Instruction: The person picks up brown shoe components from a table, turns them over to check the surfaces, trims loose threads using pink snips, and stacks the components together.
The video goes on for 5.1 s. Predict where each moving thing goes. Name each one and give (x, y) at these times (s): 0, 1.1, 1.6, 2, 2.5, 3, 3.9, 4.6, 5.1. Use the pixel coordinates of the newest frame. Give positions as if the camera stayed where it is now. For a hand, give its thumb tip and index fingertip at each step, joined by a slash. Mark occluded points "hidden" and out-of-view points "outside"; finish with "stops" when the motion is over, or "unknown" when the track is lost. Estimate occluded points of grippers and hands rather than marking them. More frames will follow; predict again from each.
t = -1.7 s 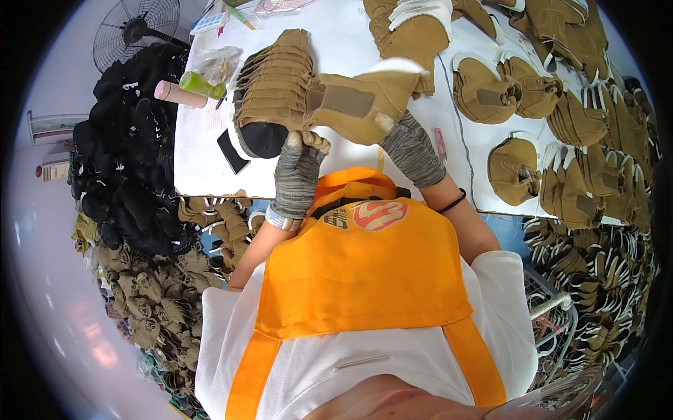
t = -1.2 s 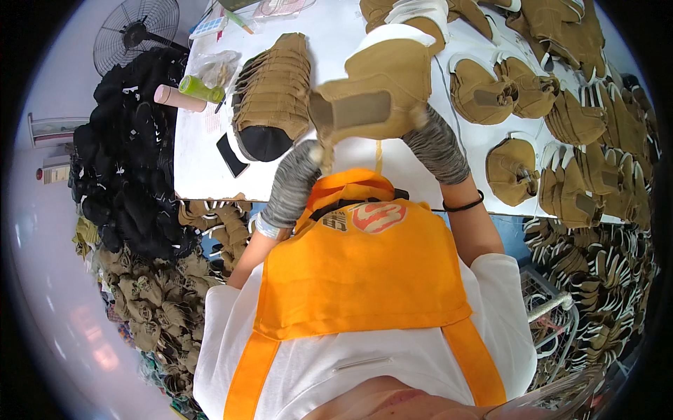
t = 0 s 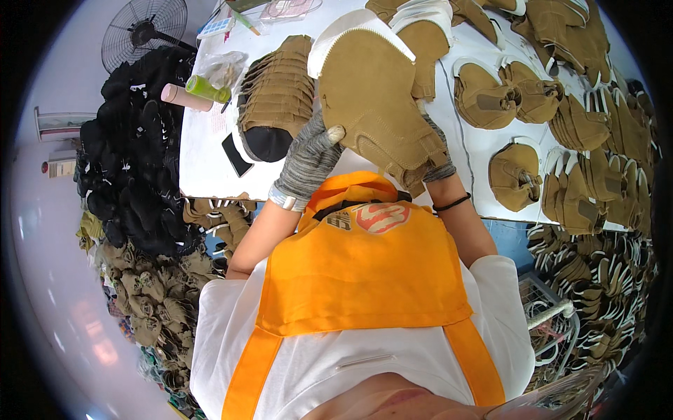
brown boot upper with white toe edge: (373, 105) (364, 123) (375, 116) (364, 157) stops
brown boot upper with white toe edge: (425, 47) (425, 47) (419, 40) (435, 42) (362, 129) (291, 121) (251, 122) (266, 112) (313, 101)
left hand: (336, 129)/(347, 106) (353, 152)/(337, 133) (347, 156)/(334, 140) (342, 150)/(335, 135) (324, 105)/(357, 105) (322, 121)/(336, 99) (347, 128)/(344, 106) (355, 131)/(350, 107) (325, 117)/(341, 99)
right hand: (427, 105)/(397, 96) (387, 154)/(390, 150) (423, 93)/(425, 78) (449, 61)/(447, 58) (415, 82)/(405, 72) (379, 115)/(379, 99) (380, 110)/(384, 94) (380, 110)/(389, 100) (428, 124)/(433, 117)

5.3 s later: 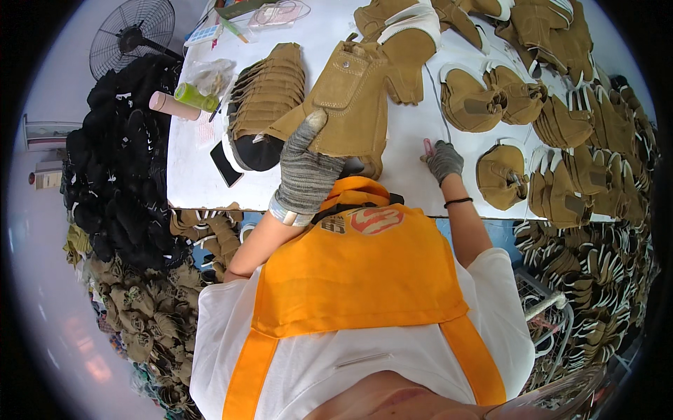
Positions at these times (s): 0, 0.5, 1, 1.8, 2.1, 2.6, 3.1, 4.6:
brown boot upper with white toe edge: (336, 108) (334, 106) (331, 107) (342, 115) (338, 113) (319, 103) (358, 113) (316, 118)
pink thread snips: (428, 149) (438, 110) (414, 102) (376, 111) (380, 108) (430, 148) hidden hidden
left hand: (321, 121)/(337, 106) (314, 117)/(335, 104) (325, 120)/(337, 102) (341, 128)/(357, 114) (342, 128)/(354, 113) (352, 148)/(350, 120) (340, 162)/(350, 141) (266, 133)/(309, 114)
right hand: (425, 152)/(438, 148) (438, 113)/(432, 106) (417, 122)/(419, 93) (380, 123)/(380, 96) (394, 118)/(394, 92) (430, 148)/(436, 141) (418, 107)/(404, 93) (384, 117)/(358, 118)

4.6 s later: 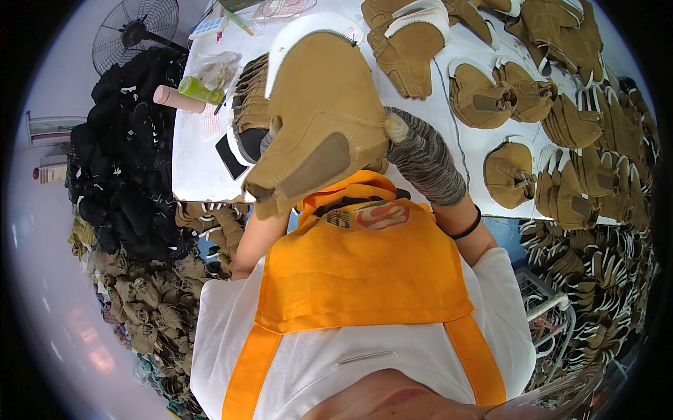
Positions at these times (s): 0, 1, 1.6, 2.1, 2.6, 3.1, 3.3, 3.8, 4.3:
brown boot upper with white toe edge: (321, 113) (324, 125) (322, 126) (325, 125) (327, 107) (332, 113) (333, 110) (308, 97) (313, 108)
left hand: (270, 128)/(314, 109) (290, 141)/(302, 107) (282, 142)/(294, 102) (281, 137)/(296, 105) (322, 129)/(312, 101) (334, 136)/(327, 109) (330, 132)/(324, 110) (282, 108)/(283, 88) (271, 104)/(299, 91)
right hand: (391, 114)/(365, 113) (380, 140)/(381, 126) (380, 146)/(381, 132) (401, 106)/(407, 95) (396, 99)/(379, 98) (364, 122)/(354, 108) (367, 142)/(361, 114) (386, 130)/(387, 114) (396, 118)/(371, 117)

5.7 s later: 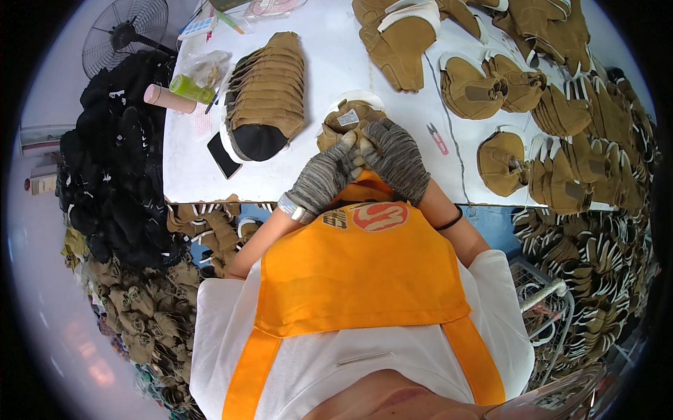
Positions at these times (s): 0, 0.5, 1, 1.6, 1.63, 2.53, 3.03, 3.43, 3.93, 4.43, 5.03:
brown boot upper with white toe edge: (352, 124) (352, 102) (351, 100) (354, 99) stops
pink thread snips: (437, 139) (436, 136) (457, 101) (370, 138) (371, 138) (371, 131) (376, 122) (374, 133) (380, 120) (381, 123) (381, 138)
left hand: (344, 136)/(360, 141) (347, 146)/(353, 138) (350, 145)/(350, 133) (355, 157)/(351, 139) (356, 158)/(350, 140) (354, 148)/(358, 133) (356, 147)/(361, 131) (360, 151)/(370, 138) (363, 146)/(371, 133) (360, 148)/(366, 134) (357, 150)/(366, 137)
right hand: (363, 143)/(366, 133) (437, 136)/(443, 130) (454, 108)/(449, 102) (379, 151)/(372, 120) (379, 151)/(372, 122) (378, 142)/(374, 122) (380, 140)/(376, 117) (382, 146)/(376, 122) (385, 138)/(381, 114) (391, 139)/(385, 117) (393, 149)/(378, 128)

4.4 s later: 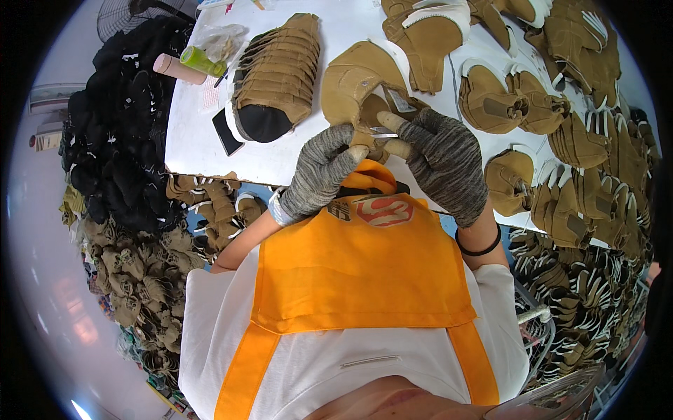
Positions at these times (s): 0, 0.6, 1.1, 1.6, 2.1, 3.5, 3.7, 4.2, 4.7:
brown boot upper with white toe edge: (368, 90) (366, 95) (367, 93) (374, 94) (366, 84) (358, 141) (355, 141) (363, 126) (364, 123)
pink thread snips: (384, 133) (382, 150) (384, 138) (387, 138) (383, 140) (447, 156) stops
left hand: (361, 152)/(369, 138) (357, 154)/(369, 140) (358, 155)/(367, 143) (355, 152)/(366, 140) (357, 152)/(371, 137) (303, 126)/(319, 139) (317, 137)/(325, 138) (332, 119)/(338, 124) (331, 114)/(329, 119)
right hand: (394, 148)/(391, 124) (395, 159)/(382, 135) (399, 145)/(390, 123) (392, 156)/(388, 126) (395, 154)/(389, 129) (396, 128)/(387, 121) (394, 127)/(384, 123) (396, 131)/(393, 130) (392, 130)/(391, 131)

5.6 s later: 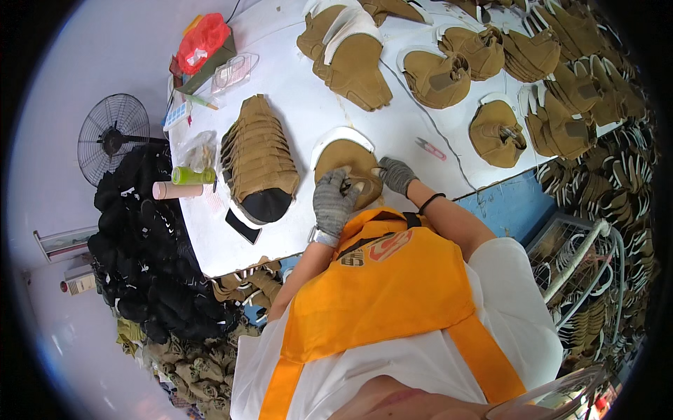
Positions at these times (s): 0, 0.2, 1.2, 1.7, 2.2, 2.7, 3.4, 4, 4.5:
brown boot upper with white toe edge: (355, 70) (355, 70) (342, 89) (343, 82) (341, 63) (314, 101) (305, 131) (284, 138) (307, 133)
brown boot upper with white toe edge: hidden hidden hidden (285, 88) (281, 99) (274, 102) (240, 120) stops
left hand: (359, 189)/(347, 173) (355, 186)/(345, 173) (311, 128)/(310, 110) (290, 105)/(305, 93) (295, 116)/(290, 121) (323, 120)/(325, 93) (329, 154)/(324, 123) (328, 168)/(308, 137) (291, 176)/(311, 132)
right hand: (376, 170)/(380, 166) (390, 124)/(394, 107) (394, 103)/(382, 90) (420, 78)/(415, 66) (415, 69)/(409, 56) (388, 66)/(376, 51) (371, 87)/(373, 65) (391, 76)/(398, 64) (393, 77)/(380, 62)

